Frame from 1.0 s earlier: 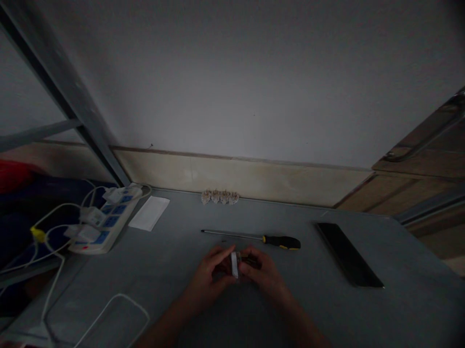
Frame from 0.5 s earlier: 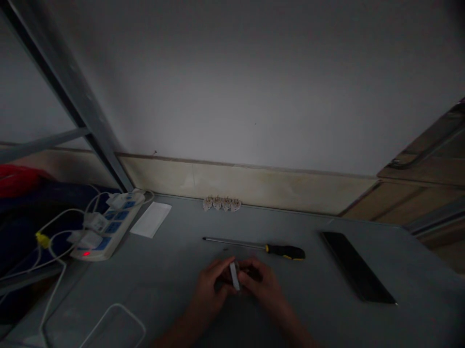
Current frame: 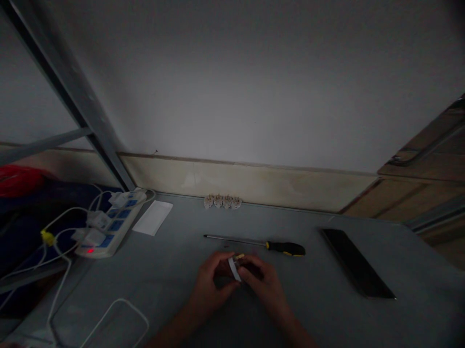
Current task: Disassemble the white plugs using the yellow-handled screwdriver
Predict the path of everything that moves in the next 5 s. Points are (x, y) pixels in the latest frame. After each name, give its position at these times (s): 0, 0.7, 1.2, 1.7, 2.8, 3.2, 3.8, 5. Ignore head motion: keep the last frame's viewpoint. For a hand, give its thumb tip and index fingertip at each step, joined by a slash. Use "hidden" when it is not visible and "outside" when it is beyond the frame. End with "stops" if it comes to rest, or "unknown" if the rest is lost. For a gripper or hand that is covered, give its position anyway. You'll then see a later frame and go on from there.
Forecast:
white plug: (235, 269) (233, 265) (238, 276) (237, 277) (231, 273) (230, 266) (237, 275) (238, 288)
left hand: (239, 286)/(236, 259) (228, 261)/(230, 255) (232, 275)/(234, 266) (237, 299)/(238, 262) (235, 296)/(229, 264) (233, 279)/(231, 254) (234, 278)/(237, 262) (226, 252)/(231, 252)
right hand: (238, 268)/(235, 263) (243, 269)/(238, 259) (239, 282)/(238, 290) (246, 282)/(236, 270) (236, 284)/(232, 263) (235, 276)/(232, 257) (234, 283)/(233, 290) (285, 253)/(284, 234)

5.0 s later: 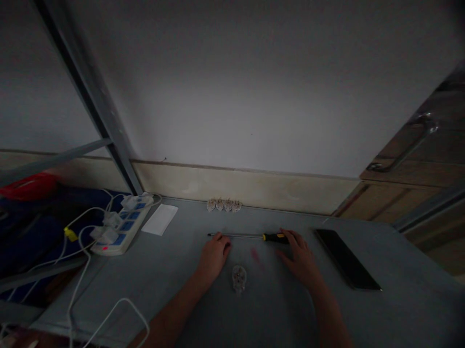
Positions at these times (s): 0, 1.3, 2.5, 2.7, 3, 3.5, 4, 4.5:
yellow and black screwdriver: (262, 237) (337, 205) (314, 202) (312, 202) (293, 192) (295, 189) (287, 188) (280, 187)
left hand: (229, 247)/(233, 247) (243, 250)/(234, 254) (245, 256)/(236, 258) (244, 254)/(236, 257) (245, 258)/(238, 262) (250, 278)/(242, 244) (240, 298)/(245, 265) (244, 300)/(245, 268)
right hand: (282, 248)/(281, 231) (425, 207)/(372, 183) (405, 198)/(362, 184) (406, 202)/(359, 184) (368, 190)/(328, 182) (327, 189)/(305, 180) (347, 188)/(319, 181) (344, 190)/(317, 182)

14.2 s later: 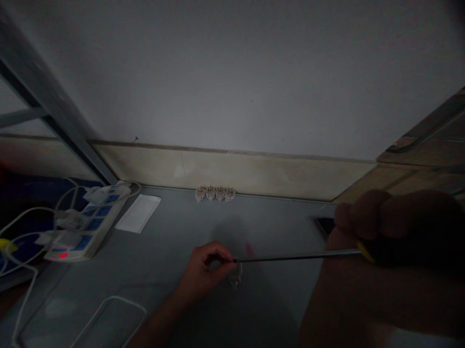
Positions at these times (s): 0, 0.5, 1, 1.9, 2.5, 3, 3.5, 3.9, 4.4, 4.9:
yellow and black screwdriver: hidden hidden (364, 234) (302, 206) (294, 206) (287, 209) (279, 217) (274, 219) (274, 235) (289, 296)
left hand: (237, 263)/(231, 265) (240, 271)/(234, 272) (235, 288)/(236, 256) (236, 293)/(235, 264) (236, 293)/(235, 265) (236, 293)/(235, 264) (236, 290)/(237, 263) (236, 293)/(235, 264) (236, 297)/(232, 267) (237, 301)/(232, 269)

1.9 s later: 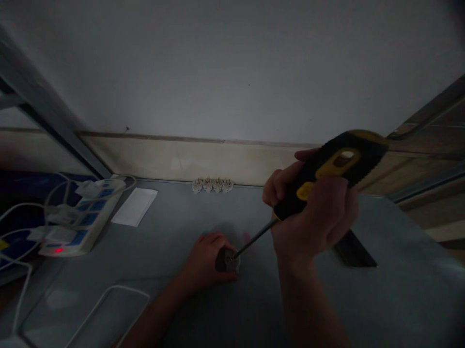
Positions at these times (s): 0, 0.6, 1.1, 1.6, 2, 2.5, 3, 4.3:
yellow and black screwdriver: (305, 191) (296, 192) (288, 195) (281, 203) (275, 206) (276, 222) hidden (292, 275)
left hand: (235, 280)/(233, 253) (235, 280)/(234, 254) (235, 280)/(234, 253) (234, 278)/(235, 251) (235, 280)/(233, 253) (235, 284)/(231, 256) (236, 287)/(231, 257) (236, 291)/(230, 259)
right hand: (323, 171)/(301, 161) (305, 180)/(295, 168) (295, 187)/(280, 187) (285, 194)/(271, 190) (294, 204)/(266, 187) (286, 201)/(285, 149) unknown

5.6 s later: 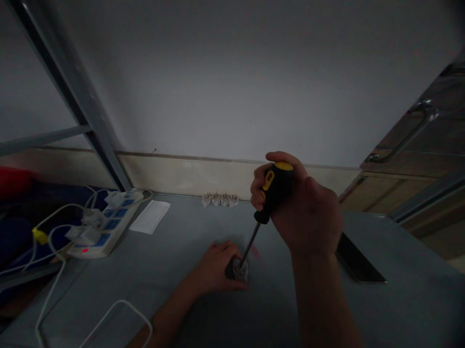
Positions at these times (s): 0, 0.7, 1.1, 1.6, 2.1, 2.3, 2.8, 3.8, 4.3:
yellow and black screwdriver: (266, 205) (269, 211) (273, 213) (275, 210) (261, 212) (264, 213) (268, 208) (283, 217) (311, 224)
left hand: (246, 294)/(241, 263) (245, 293)/(240, 264) (246, 291)/(241, 264) (246, 295)/(240, 263) (246, 292)/(240, 262) (246, 294)/(240, 264) (245, 293)/(239, 264) (246, 294)/(240, 263) (244, 304)/(241, 266)
right hand: (296, 175)/(277, 162) (304, 178)/(278, 172) (267, 189)/(291, 175) (274, 183)/(293, 170) (286, 184)/(270, 172) (268, 187)/(283, 173) (299, 177)/(271, 164) (280, 180)/(324, 187) (334, 192)/(350, 207)

